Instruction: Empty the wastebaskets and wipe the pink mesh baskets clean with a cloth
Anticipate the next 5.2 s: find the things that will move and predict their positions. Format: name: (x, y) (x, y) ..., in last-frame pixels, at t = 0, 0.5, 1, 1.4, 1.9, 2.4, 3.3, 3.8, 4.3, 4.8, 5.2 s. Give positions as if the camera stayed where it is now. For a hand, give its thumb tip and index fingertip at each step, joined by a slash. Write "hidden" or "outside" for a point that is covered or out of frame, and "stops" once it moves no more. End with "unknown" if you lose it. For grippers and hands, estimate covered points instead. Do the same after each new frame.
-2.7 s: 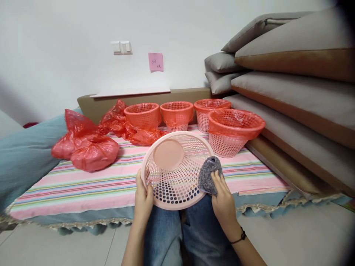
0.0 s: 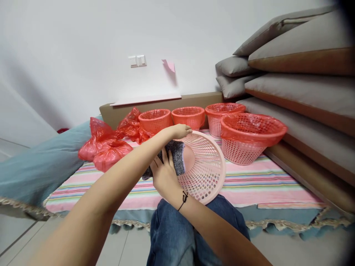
pink mesh wastebasket: (194, 166) (179, 155) (177, 155) (181, 158) (184, 157) (181, 155) (179, 153) (184, 158) (191, 168) (193, 170) (191, 173)
grey cleaning cloth: (166, 160) (167, 189) (213, 182) (235, 159) (212, 152) (203, 178) (212, 180) (214, 155) (216, 147) (219, 139) (207, 137)
left hand: (192, 131)/(191, 133) (175, 123)/(173, 127) (172, 123)/(169, 127) (179, 124)/(174, 128) (183, 123)/(177, 126) (178, 122)/(172, 125) (169, 123)/(165, 127) (179, 125)/(174, 127) (197, 132)/(191, 132) (204, 135)/(196, 135) (199, 140)/(195, 139)
right hand: (155, 170)/(148, 156) (165, 205)/(156, 196) (224, 190)/(202, 190) (239, 155)/(234, 149) (220, 166)/(210, 150) (205, 195)/(192, 176) (215, 196)/(202, 186) (215, 165)/(217, 151) unknown

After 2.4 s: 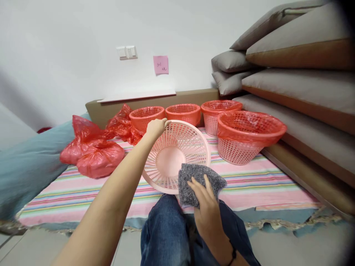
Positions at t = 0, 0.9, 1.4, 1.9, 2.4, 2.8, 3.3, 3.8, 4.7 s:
pink mesh wastebasket: (175, 157) (173, 156) (178, 161) (186, 174) (189, 176) (186, 179) (188, 180) (186, 186) (190, 183)
grey cleaning cloth: (200, 185) (209, 186) (211, 157) (214, 149) (217, 141) (203, 138) (212, 143) (197, 143) (197, 141)
left hand: (171, 121)/(166, 124) (161, 123)/(157, 126) (172, 124)/(167, 127) (192, 133)/(185, 133) (200, 136)/(192, 136) (195, 142)/(190, 140) (153, 174)/(158, 159) (161, 161)/(170, 154) (160, 165)/(166, 151)
right hand: (202, 204)/(187, 183) (213, 205)/(199, 194) (213, 169)/(214, 153) unknown

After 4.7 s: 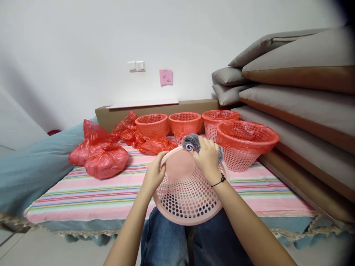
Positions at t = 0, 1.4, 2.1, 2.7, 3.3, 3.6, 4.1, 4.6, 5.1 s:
pink mesh wastebasket: (190, 183) (186, 177) (195, 180) (187, 184) (192, 180) (195, 178) (186, 182) (188, 183) (192, 183)
grey cleaning cloth: (198, 146) (216, 150) (213, 143) (201, 145) (199, 142) (217, 146) (228, 171) (206, 148) (194, 147)
left hand: (164, 166)/(170, 154) (158, 179)/(154, 164) (166, 180)/(164, 167) (163, 166)/(174, 156) (164, 169)/(169, 157) (165, 176)/(162, 167) (158, 182)/(158, 168) (160, 173)/(171, 157) (166, 169)/(174, 156)
right hand: (196, 146)/(196, 139) (215, 150)/(214, 146) (211, 145)/(212, 139) (200, 148)/(199, 141) (196, 146)/(195, 137) (216, 149)/(218, 143) (225, 166)/(223, 166) (203, 149)/(203, 141) (186, 150)/(184, 139)

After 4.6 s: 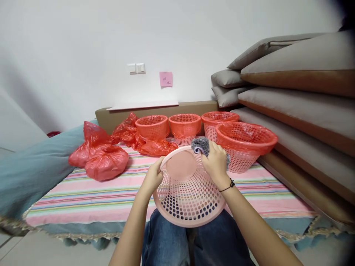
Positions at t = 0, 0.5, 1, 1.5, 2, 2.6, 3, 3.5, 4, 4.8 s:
pink mesh wastebasket: (189, 185) (193, 184) (198, 183) (191, 183) (187, 182) (192, 185) (194, 183) (197, 180) (186, 183) (189, 186)
grey cleaning cloth: (206, 149) (194, 149) (206, 144) (216, 153) (229, 176) (196, 149) (194, 147) (214, 146) (226, 170) (193, 151)
left hand: (161, 175)/(172, 159) (167, 171)/(175, 157) (170, 181)/(169, 172) (162, 170)/(163, 166) (159, 179)/(160, 167) (162, 172)/(173, 158) (164, 172)/(168, 158) (168, 179)/(168, 169) (157, 176)/(162, 166) (160, 169)/(170, 159)
right hand: (203, 150)/(203, 142) (186, 152)/(185, 141) (202, 146)/(202, 136) (215, 156)/(219, 148) (225, 172)/(224, 170) (188, 152)/(187, 142) (185, 149)/(185, 140) (212, 147)/(215, 140) (222, 167)/(222, 165) (183, 154)/(183, 143)

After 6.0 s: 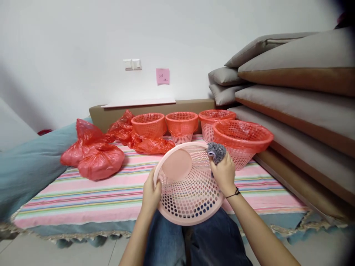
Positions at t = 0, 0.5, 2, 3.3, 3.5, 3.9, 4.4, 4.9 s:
pink mesh wastebasket: (188, 182) (186, 181) (186, 179) (186, 184) (187, 179) (191, 175) (182, 184) (182, 185)
grey cleaning cloth: (217, 154) (209, 150) (217, 155) (177, 149) (187, 143) (217, 146) (222, 175) (191, 150)
left hand: (160, 181)/(160, 166) (158, 172)/(170, 157) (157, 177)/(160, 165) (155, 171)/(162, 156) (156, 173)/(159, 163) (165, 180)/(163, 167) (152, 177)/(160, 161) (150, 179)/(158, 163)
right hand: (211, 155)/(220, 150) (203, 152)/(212, 145) (210, 156)/(219, 152) (169, 148)/(165, 143) (181, 142)/(177, 136) (208, 145)/(219, 142) (211, 170)/(219, 170) (181, 151)/(184, 141)

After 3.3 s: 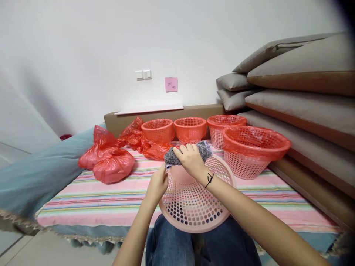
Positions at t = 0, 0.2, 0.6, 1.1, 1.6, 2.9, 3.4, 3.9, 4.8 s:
pink mesh wastebasket: (196, 191) (197, 186) (201, 181) (192, 190) (192, 192) (192, 190) (193, 182) (195, 181) (196, 180)
grey cleaning cloth: (186, 154) (196, 149) (228, 152) (234, 184) (201, 156) (240, 191) (286, 210) (263, 216) (216, 230)
left hand: (165, 176)/(171, 162) (166, 179)/(168, 168) (174, 186)/(172, 173) (162, 183)/(169, 167) (160, 184)/(168, 168) (161, 181)/(165, 166) (167, 182)/(165, 170) (171, 194)/(163, 182) (171, 200)/(162, 186)
right hand: (178, 153)/(174, 149) (190, 148)/(186, 142) (218, 151)/(230, 149) (222, 177)/(231, 178) (191, 157)/(194, 147) (228, 185)/(230, 182) (298, 215)/(287, 206) (252, 222)/(250, 202) (226, 250)/(200, 229)

